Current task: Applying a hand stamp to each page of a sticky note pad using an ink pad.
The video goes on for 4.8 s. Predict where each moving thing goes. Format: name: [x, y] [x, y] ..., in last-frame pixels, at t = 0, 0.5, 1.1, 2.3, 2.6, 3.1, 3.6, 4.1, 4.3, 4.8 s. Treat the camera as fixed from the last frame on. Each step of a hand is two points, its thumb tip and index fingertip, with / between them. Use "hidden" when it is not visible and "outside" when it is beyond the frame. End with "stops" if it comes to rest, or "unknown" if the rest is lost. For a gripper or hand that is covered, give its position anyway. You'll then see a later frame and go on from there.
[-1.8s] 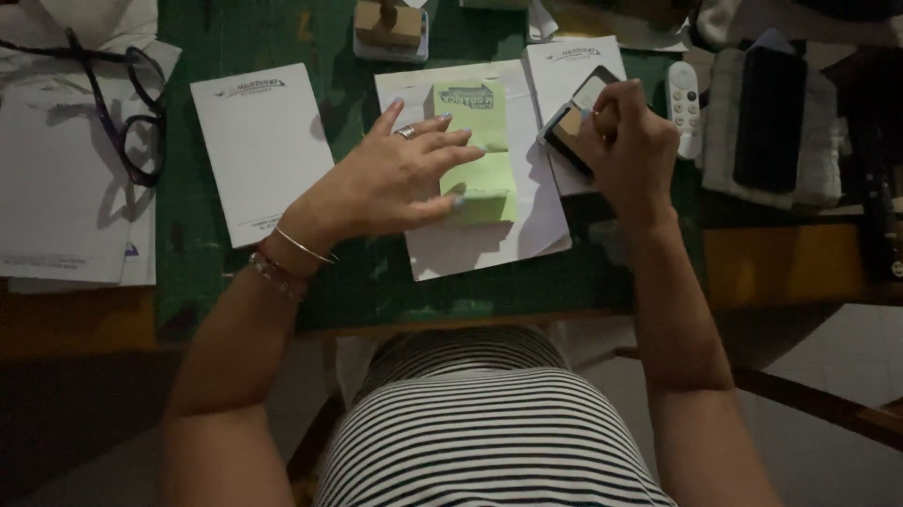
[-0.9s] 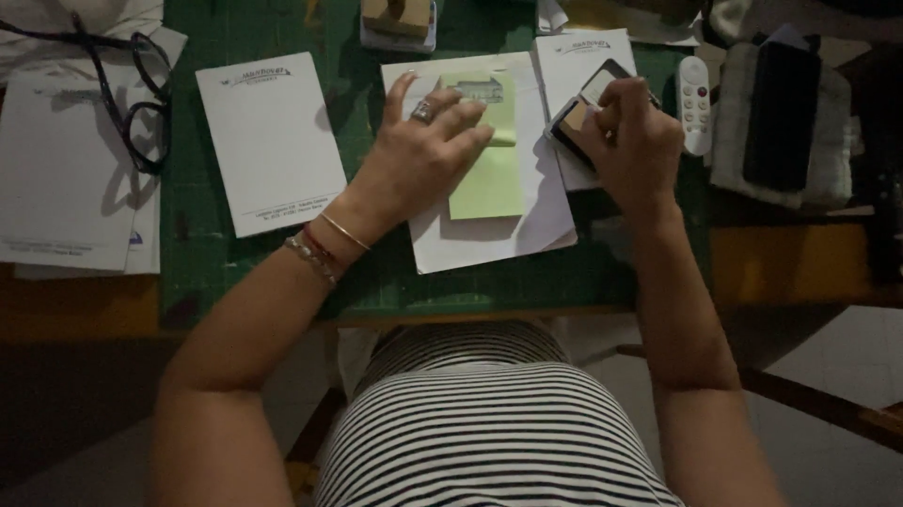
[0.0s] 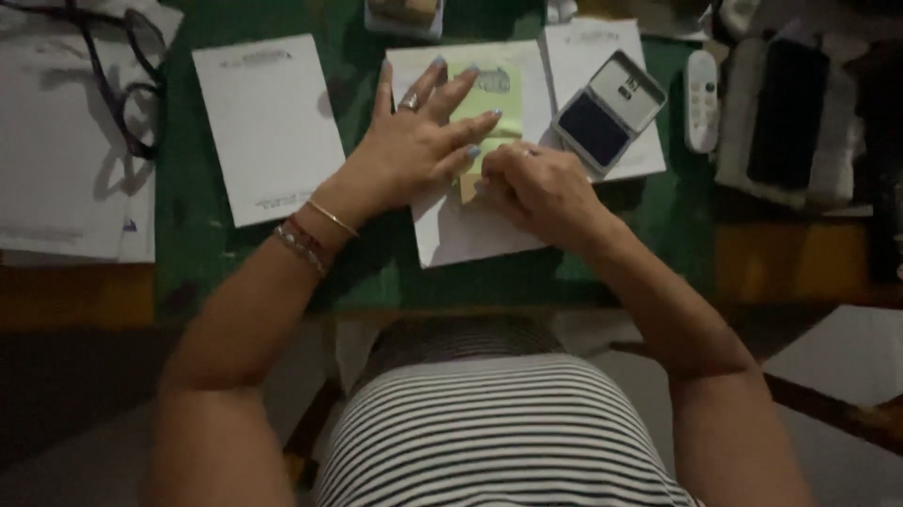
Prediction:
wooden hand stamp: [483, 187] [516, 161] [598, 117] [596, 114] [600, 119] [526, 157] [486, 185] [578, 122] [605, 114] [595, 117]
left hand: [473, 150]/[497, 116] [475, 153]/[494, 117] [482, 189]/[499, 129] [484, 143]/[500, 132] [475, 156]/[501, 132] [480, 163]/[503, 133] [476, 157]/[500, 130] [470, 175]/[484, 147] [471, 209]/[493, 131] [467, 222]/[498, 132]
right hand: [486, 180]/[496, 176] [517, 170]/[544, 133] [608, 99]/[624, 100] [607, 102]/[627, 95] [610, 103]/[627, 100] [535, 152]/[559, 131] [489, 183]/[500, 169] [605, 104]/[613, 106] [620, 94]/[645, 86] [606, 103]/[632, 91]

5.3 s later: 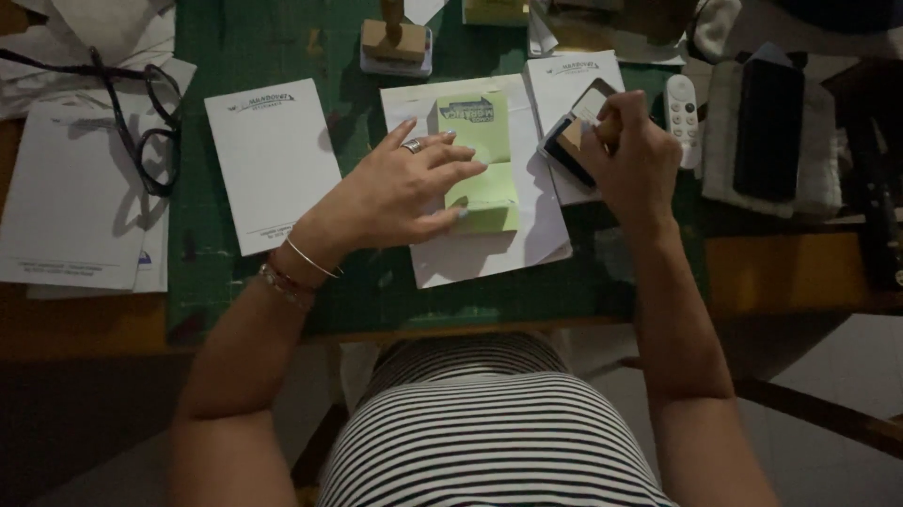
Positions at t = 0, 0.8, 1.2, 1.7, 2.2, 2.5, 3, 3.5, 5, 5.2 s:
wooden hand stamp: [580, 139] [544, 165] [506, 187] [477, 206] [513, 174] [579, 134] stops
left hand: [465, 216]/[487, 165] [458, 147]/[485, 124] [468, 179]/[486, 147] [466, 172]/[487, 142] [465, 174]/[482, 137] [461, 171]/[477, 137] [459, 179]/[473, 154] [463, 237]/[482, 150] [477, 162]/[481, 145] [470, 163]/[483, 146]
right hand: [588, 122]/[612, 114] [558, 153]/[580, 153] [513, 187]/[535, 170] [478, 203]/[493, 186] [527, 165]/[544, 147] [597, 115]/[612, 110] [599, 119]/[608, 119] [593, 126]/[612, 116] stops

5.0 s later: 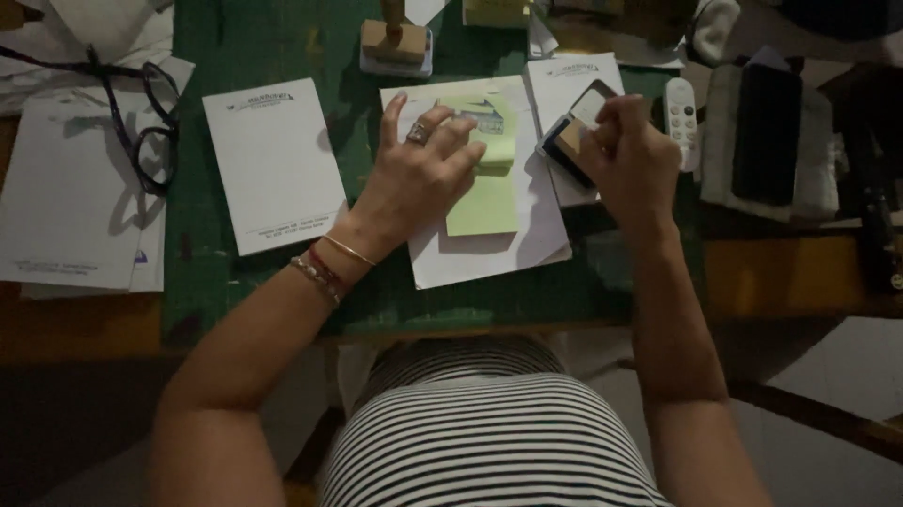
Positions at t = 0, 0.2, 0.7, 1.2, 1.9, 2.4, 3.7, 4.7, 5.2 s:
wooden hand stamp: [580, 139] [580, 137] [532, 170] [462, 208] [515, 166] [586, 136] stops
left hand: [476, 163]/[480, 145] [469, 164]/[482, 146] [467, 169]/[487, 146] [465, 163]/[486, 138] [458, 165]/[470, 124] [452, 162]/[463, 143] [458, 199]/[474, 160] [466, 168]/[487, 163] [473, 168]/[480, 137]
right hand: [591, 129]/[610, 118] [597, 130]/[606, 118] [541, 167]/[565, 149] [461, 206]/[474, 188] [518, 162]/[543, 141] [591, 126]/[622, 111] [593, 137]/[626, 92] [596, 129]/[606, 112] [595, 130]/[604, 115]

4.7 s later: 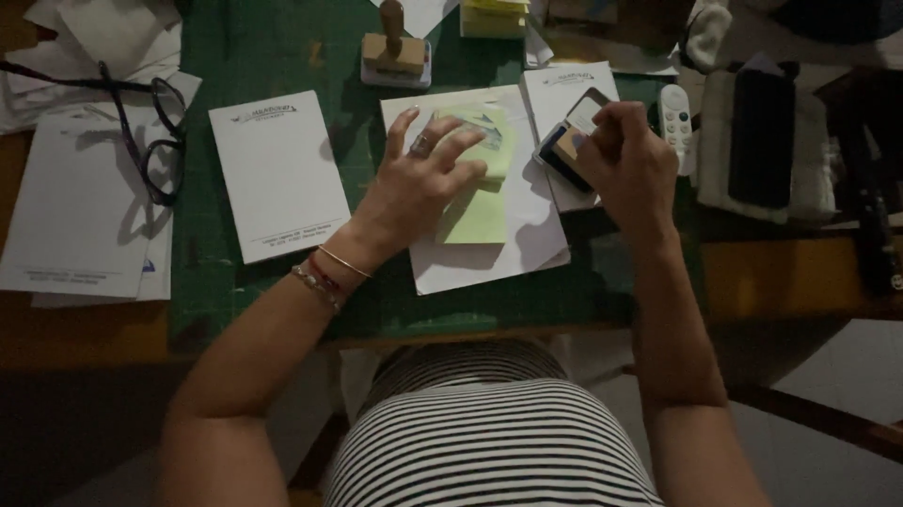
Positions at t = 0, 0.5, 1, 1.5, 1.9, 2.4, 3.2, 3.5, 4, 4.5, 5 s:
wooden hand stamp: [578, 146] [576, 145] [533, 171] [469, 217] [469, 216] [587, 147] [575, 149] stops
left hand: [465, 175]/[485, 170] [471, 174]/[478, 145] [457, 171]/[473, 151] [458, 167]/[474, 145] [458, 168]/[474, 145] [457, 180]/[468, 160] [471, 243]/[491, 166] [450, 202]/[480, 160] [464, 161]/[473, 129] [474, 187]/[495, 173] [478, 196]/[503, 171]
right hand: [591, 135]/[600, 119] [591, 137]/[599, 122] [551, 163]/[569, 145] [470, 212]/[481, 198] [468, 214]/[479, 196] [599, 125]/[625, 116] [581, 131]/[608, 123] [579, 130]/[606, 121] [588, 137]/[599, 123] stops

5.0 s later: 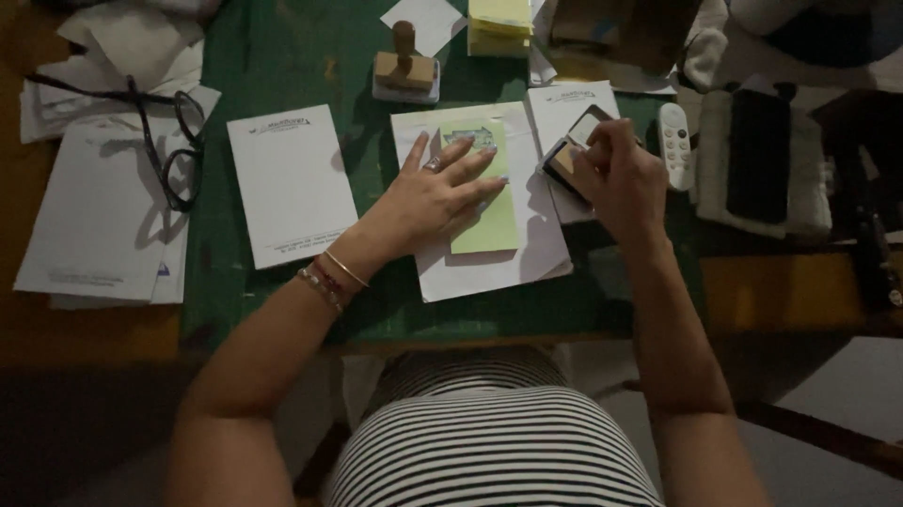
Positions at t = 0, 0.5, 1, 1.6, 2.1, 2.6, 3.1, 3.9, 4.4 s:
wooden hand stamp: [577, 159] [579, 161] [575, 160] [474, 231] [476, 229] [579, 160] [577, 160] [612, 153] [586, 158]
left hand: [481, 207]/[506, 183] [475, 215]/[495, 181] [451, 203]/[475, 172] [454, 200]/[476, 171] [453, 203]/[476, 171] [476, 236]/[483, 169] [468, 260]/[489, 169] [470, 239]/[485, 167] [462, 237]/[486, 164]
right hand: [587, 153]/[596, 143] [587, 154]/[598, 147] [591, 151]/[616, 137] [477, 228]/[488, 209] [478, 228]/[488, 202] [590, 139]/[614, 131] [578, 146]/[602, 138] [634, 118]/[641, 120] [601, 132]/[620, 129]

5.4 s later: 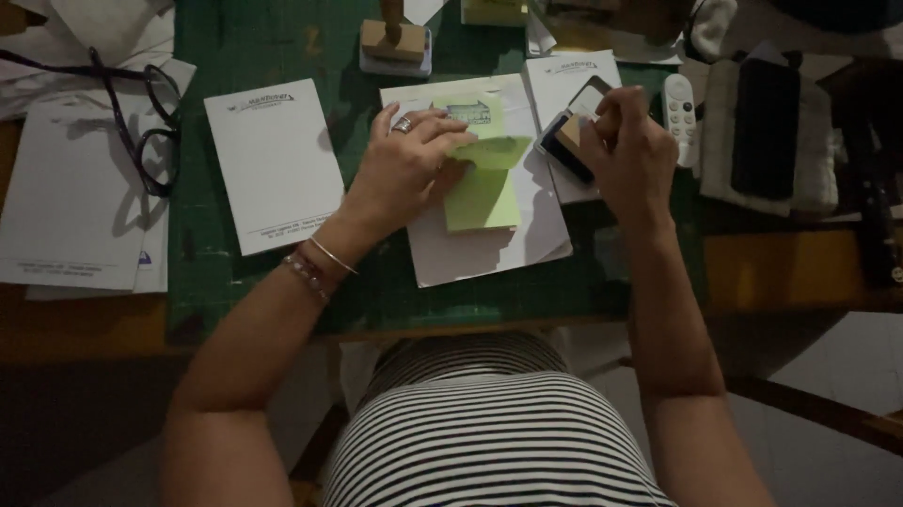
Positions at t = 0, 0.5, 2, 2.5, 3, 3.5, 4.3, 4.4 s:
wooden hand stamp: [578, 137] [580, 133] [472, 209] [532, 166] [580, 136] stops
left hand: [464, 164]/[472, 137] [479, 165]/[490, 141] [462, 173]/[486, 149] [462, 178]/[486, 150] [453, 173]/[473, 137] [475, 250]/[495, 147] [459, 161]/[465, 146] [456, 151]/[465, 105]
right hand: [586, 118]/[611, 110] [589, 120]/[611, 109] [474, 208]/[486, 193] [547, 157]/[559, 138] [593, 116]/[615, 112] [586, 116]/[607, 113] stops

